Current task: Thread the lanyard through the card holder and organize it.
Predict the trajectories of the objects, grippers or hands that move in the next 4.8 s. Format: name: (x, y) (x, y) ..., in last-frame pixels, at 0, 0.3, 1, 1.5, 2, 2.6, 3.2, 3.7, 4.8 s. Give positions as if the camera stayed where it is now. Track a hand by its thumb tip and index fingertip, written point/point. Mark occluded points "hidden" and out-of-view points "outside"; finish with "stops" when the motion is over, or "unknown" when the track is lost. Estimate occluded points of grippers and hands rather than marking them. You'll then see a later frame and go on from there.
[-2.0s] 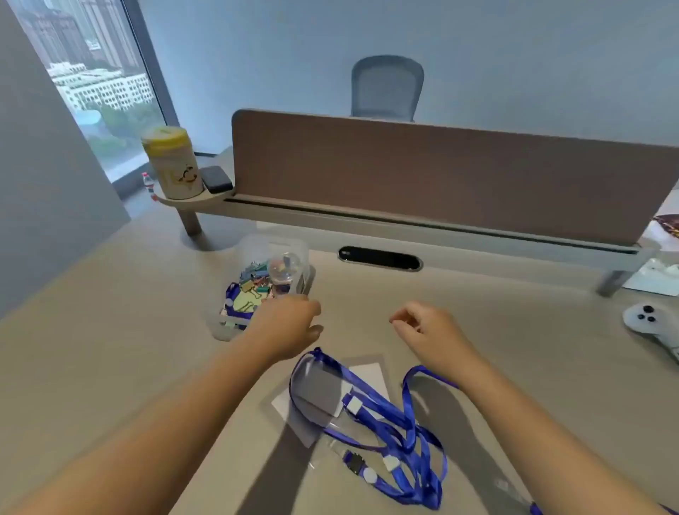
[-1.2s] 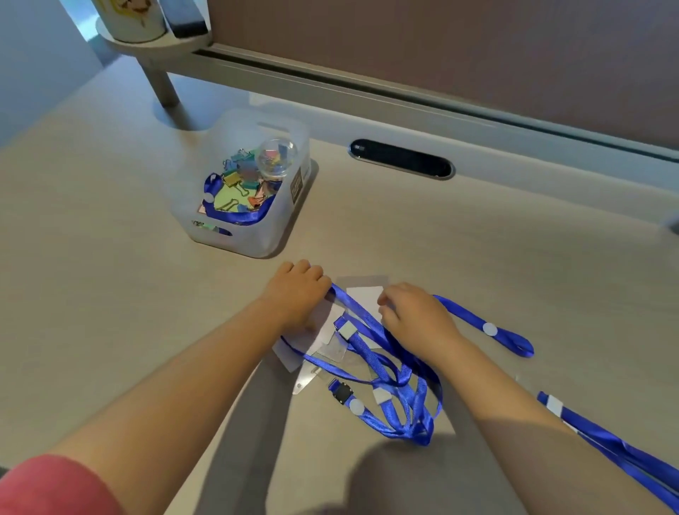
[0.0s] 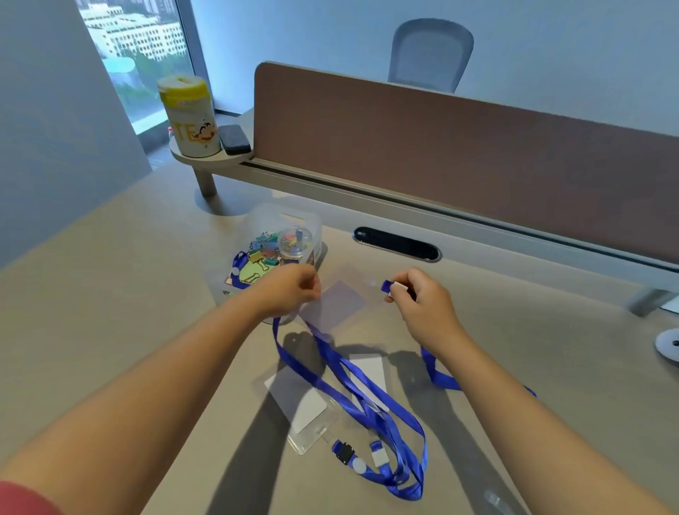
clear card holder with white card: (338, 305) (378, 311) (340, 301) (340, 313) (349, 324) (350, 306) (377, 279) (375, 259) (399, 350)
blue lanyard with white clasp: (435, 372) (426, 375) (433, 383) (411, 389) (406, 388) (393, 376) (394, 372) (410, 380) (470, 352)
left hand: (318, 291)/(320, 295) (342, 289)/(342, 265) (363, 260)/(364, 237) (373, 269)/(365, 255) (366, 271)/(367, 271) (370, 258)/(375, 268) (377, 282)/(380, 265) (365, 261)/(357, 260) (394, 319)/(388, 315)
right hand: (394, 280)/(384, 286) (374, 272)/(372, 273) (376, 275)/(370, 285) (368, 272)/(359, 285) (370, 275)/(364, 285) (377, 276)/(369, 287) (393, 264)/(395, 273) (402, 260)/(395, 273) (450, 402)/(453, 400)

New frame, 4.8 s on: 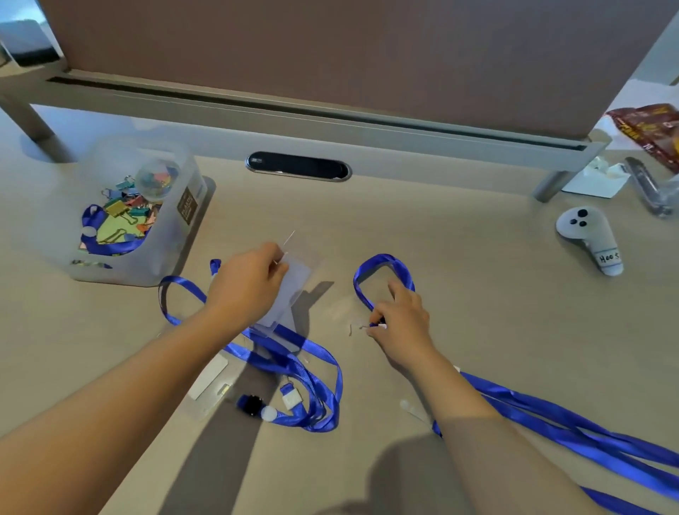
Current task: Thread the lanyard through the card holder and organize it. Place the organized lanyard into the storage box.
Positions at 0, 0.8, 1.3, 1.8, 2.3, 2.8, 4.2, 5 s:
clear card holder with white card: (284, 287) (270, 280) (102, 238) outside (141, 243) (298, 368) (309, 411) (277, 400)
blue lanyard with white clasp: (384, 271) (360, 267) (235, 200) (111, 211) stops
blue lanyard with white clasp: (613, 502) (613, 502) (613, 502) (613, 502) (613, 502) (613, 502) (434, 486) (387, 484)
left hand: (283, 252)/(279, 249) (267, 254)/(262, 252) (69, 190)/(81, 200) outside (115, 210)/(129, 211) (279, 356)/(289, 346) (313, 379)/(334, 350) (274, 376)/(289, 344)
right hand: (365, 325)/(370, 322) (385, 294)/(383, 293) (238, 205)/(235, 207) (91, 196)/(107, 181) (249, 230)/(254, 224) (416, 383)/(419, 364) (370, 384)/(362, 414) (309, 382)/(301, 390)

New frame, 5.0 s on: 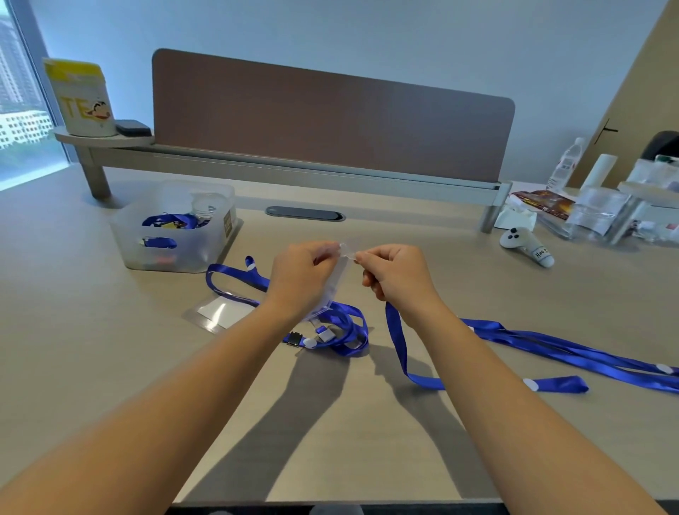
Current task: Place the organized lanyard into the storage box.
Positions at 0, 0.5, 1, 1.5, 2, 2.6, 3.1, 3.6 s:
clear card holder with white card: (330, 281) (293, 267) (257, 254) (303, 294) (309, 288) (309, 289) (301, 248) (279, 213)
blue lanyard with white clasp: (421, 380) (382, 389) (376, 390) (375, 383) (376, 374) (379, 371) (379, 356) (379, 369)
left hand: (333, 242)/(338, 238) (316, 250)/(332, 226) (297, 292)/(319, 263) (322, 248)/(324, 249) (312, 241)/(310, 247) (309, 241)/(306, 246) (285, 238)/(288, 287) (284, 226)/(282, 225)
right hand: (356, 250)/(349, 266) (345, 240)/(334, 261) (330, 256)/(322, 271) (324, 252)/(312, 263) (313, 250)/(307, 258) (309, 250)/(304, 258) (315, 231)/(308, 238) (340, 249)/(341, 247)

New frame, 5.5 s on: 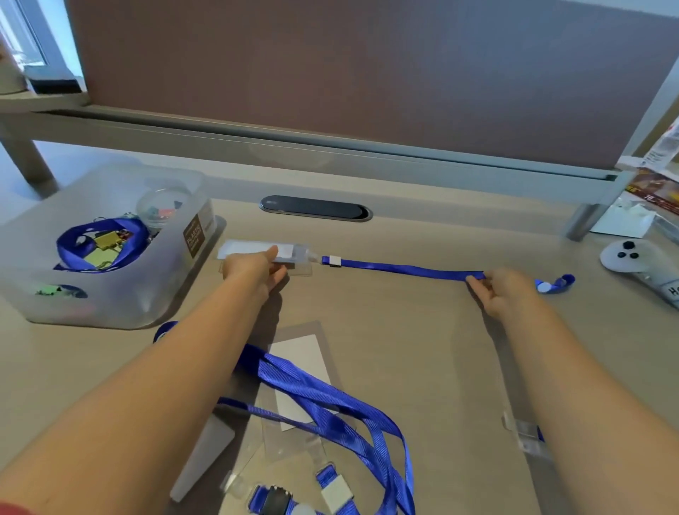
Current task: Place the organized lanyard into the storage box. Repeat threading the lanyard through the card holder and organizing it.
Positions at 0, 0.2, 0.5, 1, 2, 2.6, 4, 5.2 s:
blue lanyard with white clasp: hidden (433, 274) (448, 273) stops
clear card holder with white card: (202, 454) (202, 454) (202, 454) (186, 444) (155, 420) (190, 448) (171, 479) (174, 479)
blue lanyard with black buckle: (339, 437) (339, 437) (339, 437) (339, 437) outside outside outside outside

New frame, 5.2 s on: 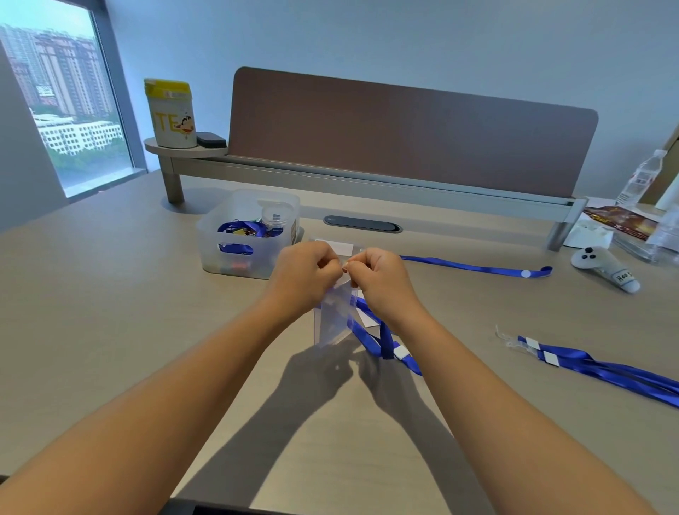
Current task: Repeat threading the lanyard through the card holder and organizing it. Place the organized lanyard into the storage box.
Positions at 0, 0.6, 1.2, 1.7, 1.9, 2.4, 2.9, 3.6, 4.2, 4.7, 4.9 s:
clear card holder with white card: (333, 312) (333, 289) (305, 254) (270, 274) (259, 270) (204, 261) (187, 225) (219, 230) (429, 288) (453, 296) (452, 292)
blue lanyard with black buckle: (380, 342) (376, 344) (355, 339) (307, 305) (300, 309) (276, 251) (263, 162) (259, 230) stops
blue lanyard with black buckle: (619, 375) (619, 375) (619, 375) (619, 375) (619, 375) (619, 375) (619, 375) (619, 375) (619, 375) (619, 375) outside
left hand: (333, 249)/(334, 260) (327, 273)/(330, 272) (290, 254)/(286, 255) (259, 267)/(256, 270) (248, 265)/(247, 269) (196, 228)/(197, 233) (176, 198)/(177, 203) (213, 205)/(211, 208) (422, 279)/(430, 264) (445, 286)/(448, 277) (446, 281)/(439, 289)
right hand: (349, 258)/(339, 270) (352, 253)/(347, 261) (340, 307)/(338, 313) (319, 318)/(319, 316) (313, 319)/(325, 304) (282, 227)/(282, 231) (268, 160)/(267, 164) (292, 230)/(290, 212) (515, 342)/(507, 334) (536, 321)/(525, 323) (519, 293)/(506, 298)

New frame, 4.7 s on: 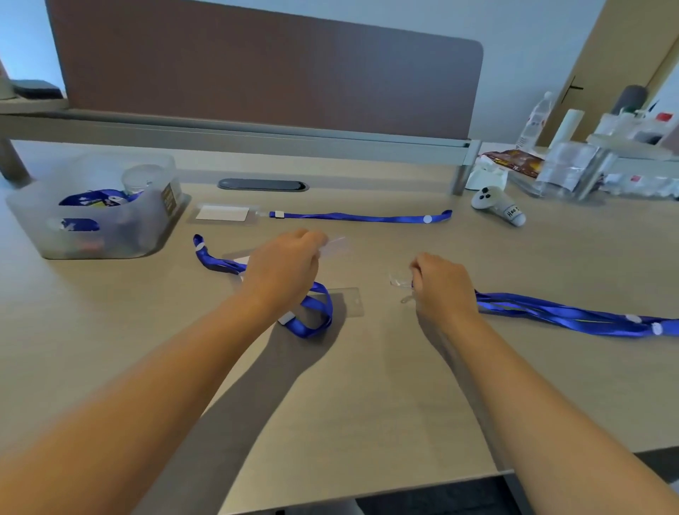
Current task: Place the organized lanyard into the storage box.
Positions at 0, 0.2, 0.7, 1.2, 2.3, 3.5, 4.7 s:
clear card holder with white card: (330, 247) (326, 244) (295, 264) (279, 220) hidden (274, 247) (247, 234)
blue lanyard with black buckle: (573, 319) (553, 329) (390, 352) (357, 368) (331, 375) (331, 360) (336, 334)
left hand: (318, 237)/(325, 228) (316, 231)/(313, 242) (293, 222)/(300, 209) (266, 220)/(277, 204) (255, 264)/(282, 236) (282, 219)/(280, 223) (233, 233)/(272, 302)
right hand: (421, 263)/(415, 267) (397, 236)/(389, 243) (320, 220)/(315, 238) (303, 221)/(292, 239) (293, 226)/(281, 239) (281, 228)/(269, 238) (274, 208)/(256, 216)

